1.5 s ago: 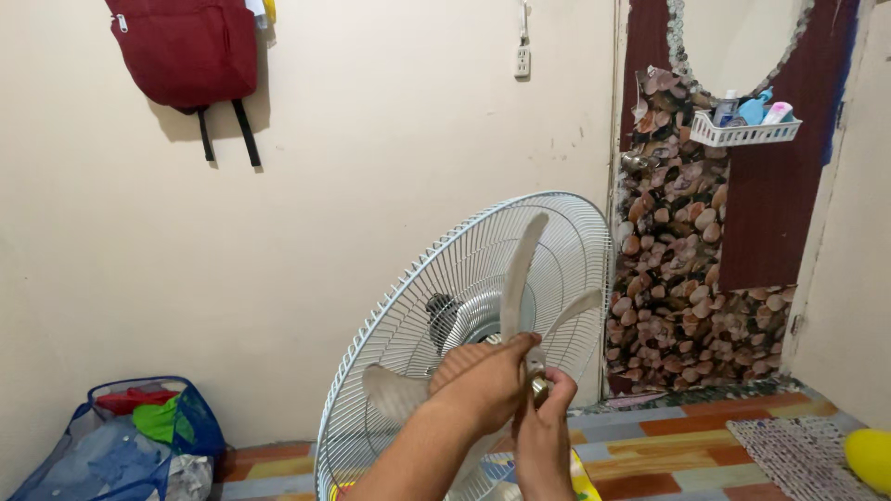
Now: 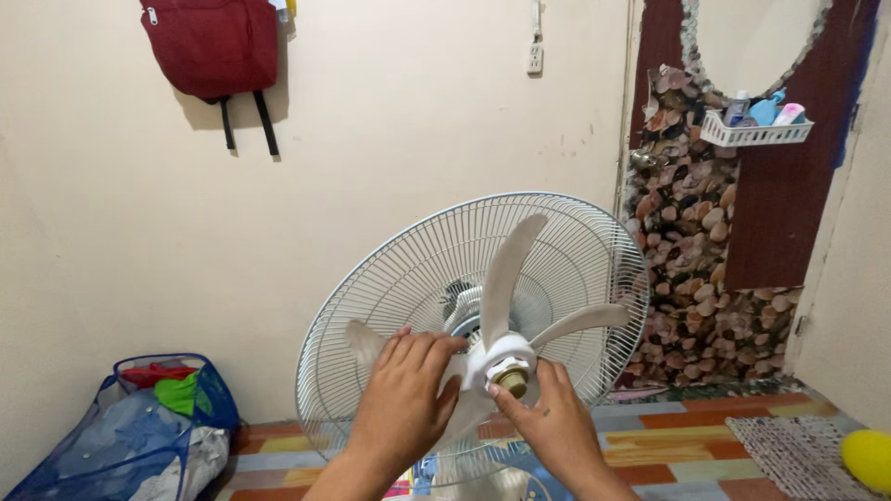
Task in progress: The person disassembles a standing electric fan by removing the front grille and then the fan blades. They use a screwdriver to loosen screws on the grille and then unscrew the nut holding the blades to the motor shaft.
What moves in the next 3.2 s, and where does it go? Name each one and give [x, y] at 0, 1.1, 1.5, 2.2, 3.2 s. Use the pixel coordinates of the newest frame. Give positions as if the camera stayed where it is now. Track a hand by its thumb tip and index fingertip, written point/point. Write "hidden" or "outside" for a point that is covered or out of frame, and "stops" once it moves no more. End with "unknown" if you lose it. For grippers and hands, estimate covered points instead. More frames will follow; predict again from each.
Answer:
translucent grey fan blades: [501, 358] [511, 347] stops
white and brass blade nut: [511, 377] [520, 368] [517, 367] [523, 351] [528, 365]
standing fan with rear wire grille: [476, 317] [480, 316] [485, 311] stops
left hand: [458, 384]/[463, 346] [489, 364]/[470, 346] [490, 361]/[477, 360] [499, 331]/[489, 340] [498, 365]/[472, 352]
right hand: [493, 393]/[525, 366] [509, 379]/[546, 358] [525, 354]/[517, 371] [527, 343]/[526, 349] [518, 366]/[542, 353]

